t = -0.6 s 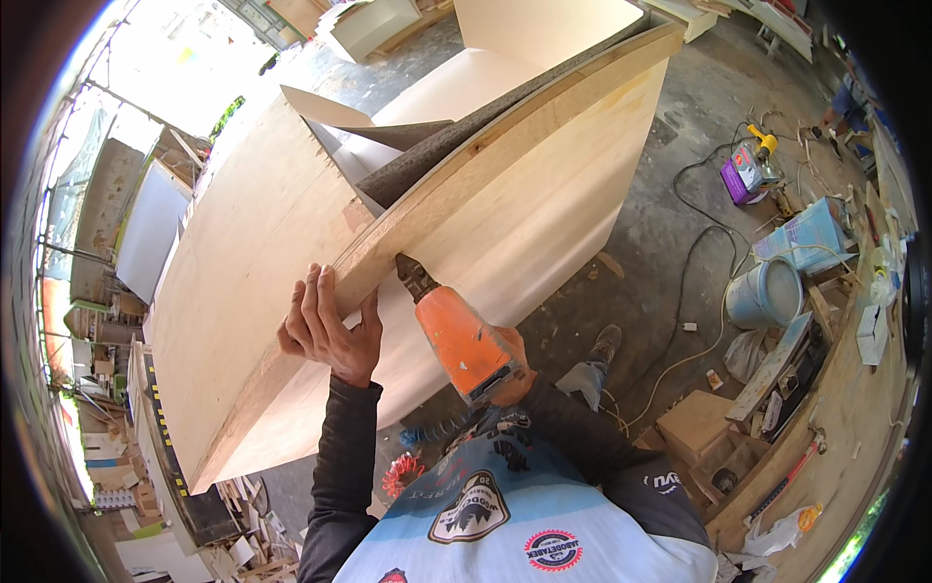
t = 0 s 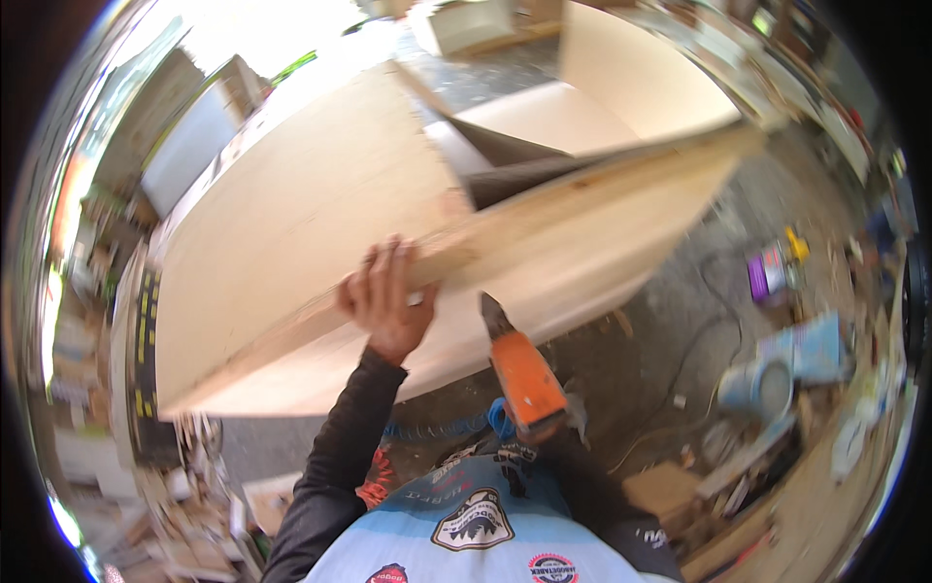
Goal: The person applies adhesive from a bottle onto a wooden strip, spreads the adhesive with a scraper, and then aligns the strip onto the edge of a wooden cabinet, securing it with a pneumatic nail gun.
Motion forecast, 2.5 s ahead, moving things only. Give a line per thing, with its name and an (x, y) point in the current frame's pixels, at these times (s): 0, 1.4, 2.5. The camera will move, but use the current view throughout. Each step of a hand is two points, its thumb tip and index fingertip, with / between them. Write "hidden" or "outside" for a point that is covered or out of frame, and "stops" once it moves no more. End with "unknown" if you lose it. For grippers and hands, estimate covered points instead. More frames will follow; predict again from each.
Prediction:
orange pneumatic nail gun: (523, 373) (309, 451) (293, 432)
left hand: (431, 274)/(406, 241) (213, 387)/(179, 386) (207, 384)/(174, 386)
right hand: (506, 386)/(492, 375) (290, 485)/(311, 469) (297, 451)/(295, 424)

